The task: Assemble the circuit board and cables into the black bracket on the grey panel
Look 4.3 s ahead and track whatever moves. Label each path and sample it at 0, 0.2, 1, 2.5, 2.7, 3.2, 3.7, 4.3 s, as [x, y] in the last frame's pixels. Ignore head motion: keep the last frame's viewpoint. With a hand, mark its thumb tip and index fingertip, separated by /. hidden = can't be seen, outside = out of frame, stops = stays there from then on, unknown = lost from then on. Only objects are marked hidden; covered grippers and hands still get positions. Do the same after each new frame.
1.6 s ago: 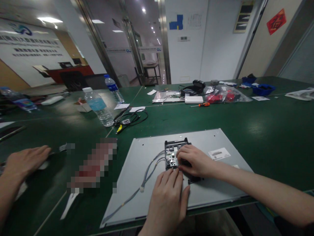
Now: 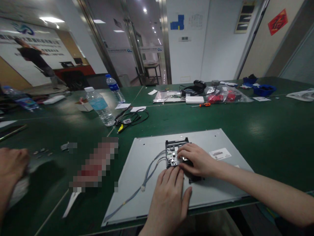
right hand: [182, 166]/[179, 161] [182, 165]/[179, 161] [182, 163]/[177, 158] [181, 164]/[180, 164] [182, 164]/[180, 165] [182, 167]/[180, 164] [182, 166]/[182, 165] [181, 166]/[182, 167]

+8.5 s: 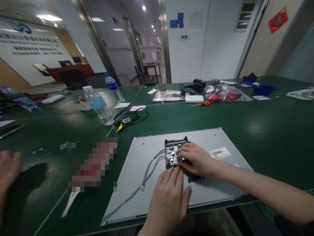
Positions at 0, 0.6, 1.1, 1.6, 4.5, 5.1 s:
right hand: [180, 164]/[178, 162] [180, 165]/[178, 162] [180, 165]/[178, 162] [180, 164]/[178, 162] [189, 146]/[187, 145] [179, 159]/[176, 156]

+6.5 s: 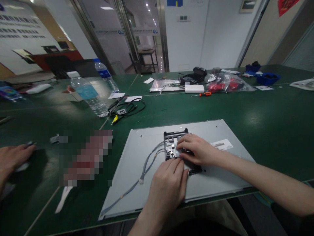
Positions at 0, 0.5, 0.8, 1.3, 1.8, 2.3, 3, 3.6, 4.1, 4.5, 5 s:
left hand: [186, 171]/[188, 165] [186, 171]/[188, 167] [186, 171]/[186, 173] [185, 171]/[185, 167] [184, 170]/[185, 164] [186, 170]/[186, 165] [180, 166]/[184, 160] stops

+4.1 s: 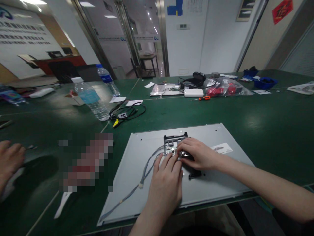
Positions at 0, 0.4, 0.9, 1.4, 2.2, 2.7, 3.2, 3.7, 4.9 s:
right hand: [183, 160]/[178, 155] [184, 161]/[178, 155] [182, 162]/[177, 154] [181, 159]/[176, 154] [181, 158]/[176, 154] [191, 141]/[188, 141] [184, 157]/[177, 155] [184, 158]/[178, 153] [185, 161]/[177, 153]

